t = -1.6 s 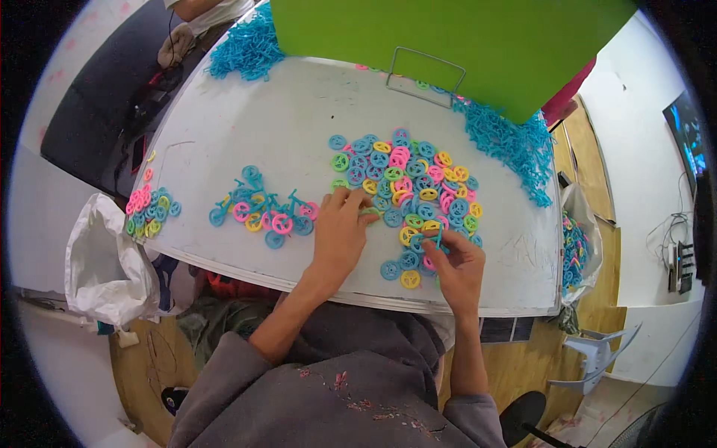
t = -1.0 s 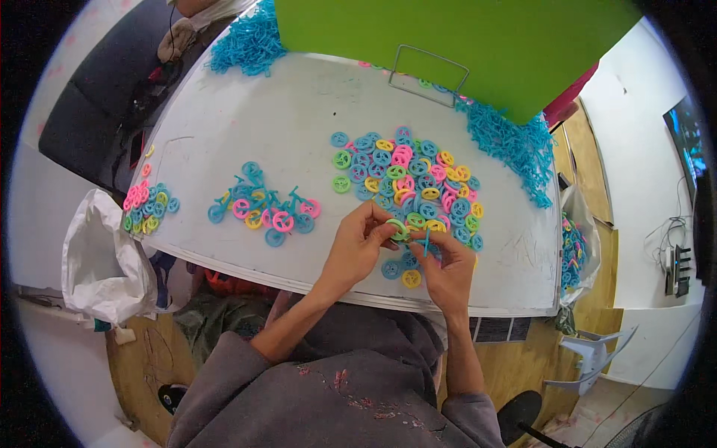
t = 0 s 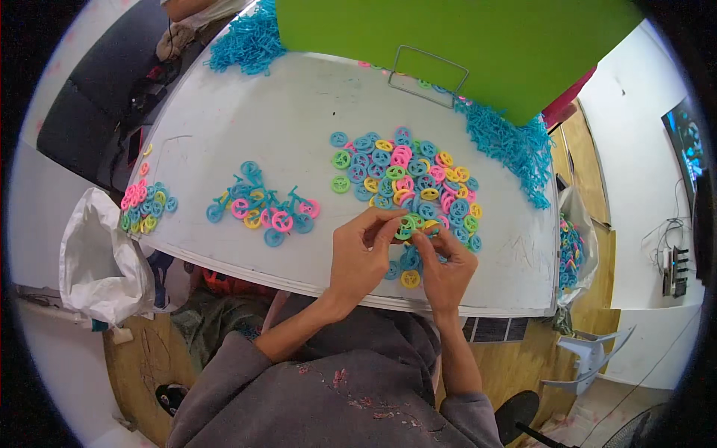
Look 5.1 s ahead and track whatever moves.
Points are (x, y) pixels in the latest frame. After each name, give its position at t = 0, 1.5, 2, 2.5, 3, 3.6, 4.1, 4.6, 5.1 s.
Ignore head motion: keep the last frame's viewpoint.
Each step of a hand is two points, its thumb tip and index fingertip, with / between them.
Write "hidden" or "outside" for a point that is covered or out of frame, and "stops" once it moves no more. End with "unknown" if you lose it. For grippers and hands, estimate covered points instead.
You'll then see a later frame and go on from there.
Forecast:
teal toy bicycle frame: (423, 231) (370, 200) (350, 204) (384, 211) (410, 227) (414, 234) (414, 233) (424, 222) (425, 225)
green toy wheel: (407, 227) (371, 207) hidden hidden hidden hidden hidden hidden hidden
green toy wheel: (341, 185) hidden (342, 186) (347, 199) (373, 212) (388, 221) (390, 221) (403, 222) (403, 222)
left hand: (398, 222)/(406, 215) (357, 186)/(362, 175) (336, 185)/(331, 171) (348, 196)/(353, 192) (373, 210)/(379, 204) (383, 223)/(391, 213) (383, 224)/(398, 203) (388, 217)/(409, 203) (387, 221)/(405, 203)
right hand: (415, 236)/(422, 231) (411, 249)/(412, 240) (351, 223)/(360, 207) (381, 226)/(395, 215) (414, 231)/(414, 221) (413, 239)/(412, 230) (414, 237)/(415, 231) (420, 225)/(417, 224) (416, 230)/(423, 223)

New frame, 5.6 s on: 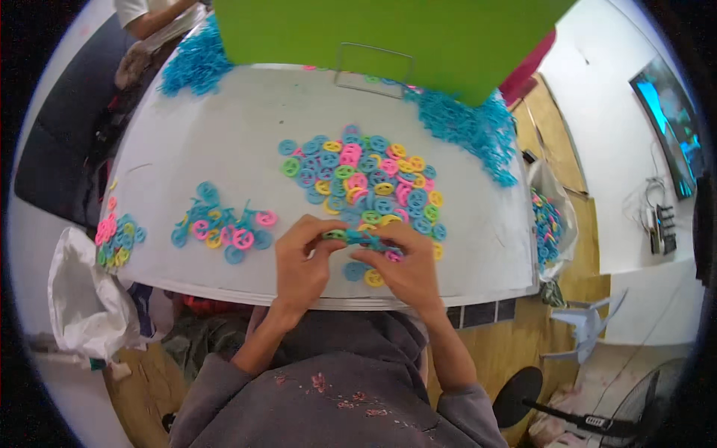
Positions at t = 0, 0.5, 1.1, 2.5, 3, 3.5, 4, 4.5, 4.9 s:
teal toy bicycle frame: (363, 239) (241, 220) stops
green toy wheel: (335, 235) (223, 224) stops
teal toy bicycle frame: hidden (507, 182) (467, 192) (403, 248) (404, 240) (407, 233) (405, 233) (387, 241) (414, 239)
blue toy wheel: hidden hidden hidden (378, 237) (382, 238) (388, 230) (385, 230) (369, 228) (398, 239)
left hand: (331, 243)/(344, 227) (227, 222)/(225, 205) (397, 234)/(396, 194) (381, 240)/(378, 234) (372, 237)/(378, 225) (378, 231)/(385, 217) (376, 231)/(379, 219) (364, 220)/(368, 218) (365, 250)/(366, 235)
right hand: (360, 253)/(366, 237) (509, 181)/(513, 174) (477, 190)/(473, 184) (398, 251)/(402, 241) (397, 245)/(401, 240) (400, 238)/(404, 229) (400, 232)/(400, 232) (392, 248)/(389, 233) (409, 246)/(409, 228)

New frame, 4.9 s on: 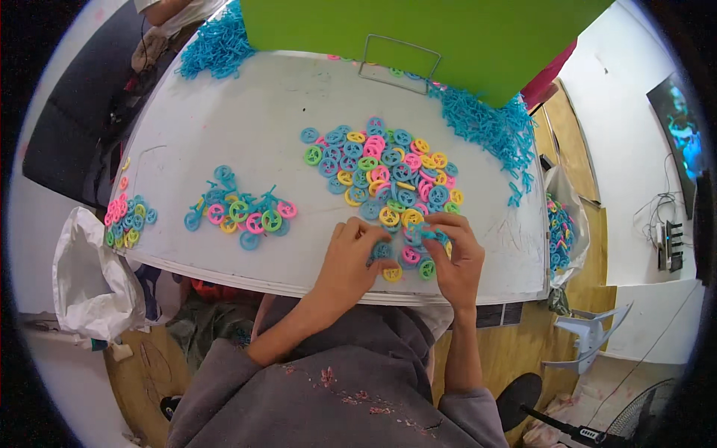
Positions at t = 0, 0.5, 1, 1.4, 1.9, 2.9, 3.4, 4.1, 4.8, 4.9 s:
teal toy bicycle frame: (431, 235) (417, 239) (415, 236) (412, 238) (413, 235) (412, 234) (411, 232) (407, 223) (396, 235) (388, 241)
blue toy wheel: (416, 234) (439, 246) (436, 242) (436, 247) (436, 251) (435, 248) (433, 247) hidden hidden hidden
blue toy wheel: (381, 251) (388, 231) (385, 232) (382, 232) (382, 225) (380, 224) (389, 229) (392, 222) (374, 235) (362, 235)
left hand: (382, 244)/(383, 228) (383, 233)/(382, 224) (379, 227)/(378, 225) (381, 228)/(378, 227) (379, 223)/(377, 225) (380, 218)/(380, 219) (375, 222)/(388, 217) (371, 214)/(384, 206) (377, 235)/(386, 226) (360, 242)/(369, 224)
right hand: (426, 242)/(427, 224) (422, 243)/(424, 230) (417, 241)/(417, 226) (417, 241)/(417, 226) (419, 240)/(423, 226) (419, 239)/(420, 227) (413, 238)/(414, 229) (410, 227)/(404, 224) (404, 243)/(407, 230) (393, 257)/(395, 242)

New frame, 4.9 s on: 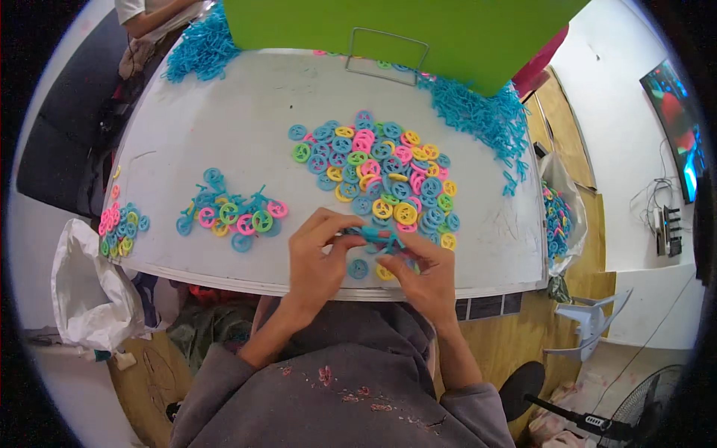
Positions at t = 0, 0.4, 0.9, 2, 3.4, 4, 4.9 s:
teal toy bicycle frame: (381, 236) (269, 203) (242, 197) stops
blue toy wheel: hidden (283, 222) hidden (258, 209) stops
blue toy wheel: (354, 232) (246, 208) (225, 206) stops
teal toy bicycle frame: hidden hidden (493, 193) (422, 233) (406, 248) (404, 243) (417, 235)
blue toy wheel: hidden (372, 243) (372, 243) (373, 240) (388, 230) (390, 226) (404, 242)
left hand: (353, 239)/(361, 220) (250, 224)/(244, 207) (278, 222)/(272, 202) (368, 239)/(366, 222) (375, 229)/(384, 217) (380, 227)/(381, 224) (358, 264)/(355, 250)
right hand: (387, 252)/(389, 237) (500, 188)/(509, 180) (491, 204)/(499, 195) (415, 241)/(420, 227) (400, 240)/(404, 229) (402, 237)/(405, 227) (413, 236)/(418, 225)

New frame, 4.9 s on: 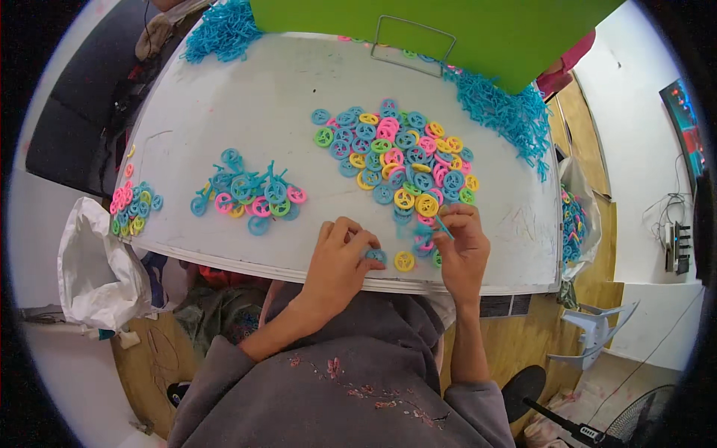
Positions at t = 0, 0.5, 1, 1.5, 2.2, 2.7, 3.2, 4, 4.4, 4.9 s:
teal toy bicycle frame: (437, 227) (412, 235) (411, 233) (423, 227) (421, 224) (397, 240) (303, 209) (326, 189) stops
blue toy wheel: (423, 234) (435, 242) (434, 245) (437, 244) (441, 242) (413, 246) (317, 213) (345, 194) stops
blue toy wheel: (375, 258) (382, 227) (383, 220) (400, 225) (397, 219) (372, 233) (286, 216) (313, 211) stops
teal toy bicycle frame: hidden hidden hidden hidden hidden hidden (534, 168) (453, 225) (477, 246) (437, 256)
yellow toy wheel: (404, 261) (404, 261) (404, 261) (404, 261) (404, 261) (404, 261) (404, 261) (406, 259) (406, 259) (402, 242)
left hand: (376, 254)/(373, 240) (383, 227)/(384, 220) (384, 219)/(385, 213) (389, 220)/(397, 215) (376, 219)/(384, 209) (363, 236)/(378, 226) (280, 225)/(278, 207) (431, 243)/(443, 207) (404, 261)/(404, 243) (402, 237)/(396, 234)
right hand: (433, 228)/(439, 218) (419, 239)/(422, 227) (411, 238)/(414, 233) (415, 232)/(419, 229) (423, 227)/(427, 224) (403, 258)/(404, 240) (532, 166)/(536, 164) (463, 234)/(460, 218) (470, 241)/(474, 241) (440, 259)/(438, 248)

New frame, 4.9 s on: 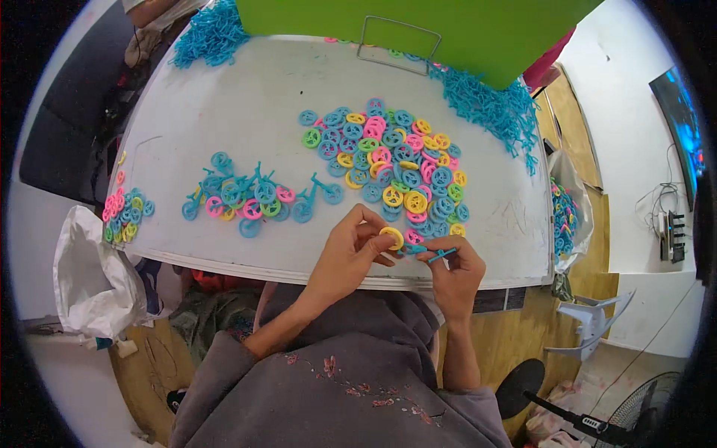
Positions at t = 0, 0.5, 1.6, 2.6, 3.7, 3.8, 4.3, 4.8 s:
teal toy bicycle frame: (428, 252) (424, 251) (419, 240) (433, 239) (448, 229) (442, 231) (440, 227) (445, 220)
yellow toy wheel: (391, 239) (390, 234) (395, 233) (416, 250) (419, 212) (420, 215) (416, 218) (421, 210)
left hand: (392, 234)/(386, 231) (387, 232)/(380, 227) (381, 228)/(380, 228) (406, 252)/(416, 242) (424, 210)/(418, 205) (426, 212)/(416, 211) (419, 216)/(411, 213) (420, 212)/(420, 208)
right hand: (431, 254)/(428, 244) (429, 254)/(424, 245) (415, 234)/(412, 238) (437, 236)/(433, 223) (437, 228)/(442, 221) (438, 230)/(438, 222) (425, 229)/(431, 224) (431, 217)/(430, 217)

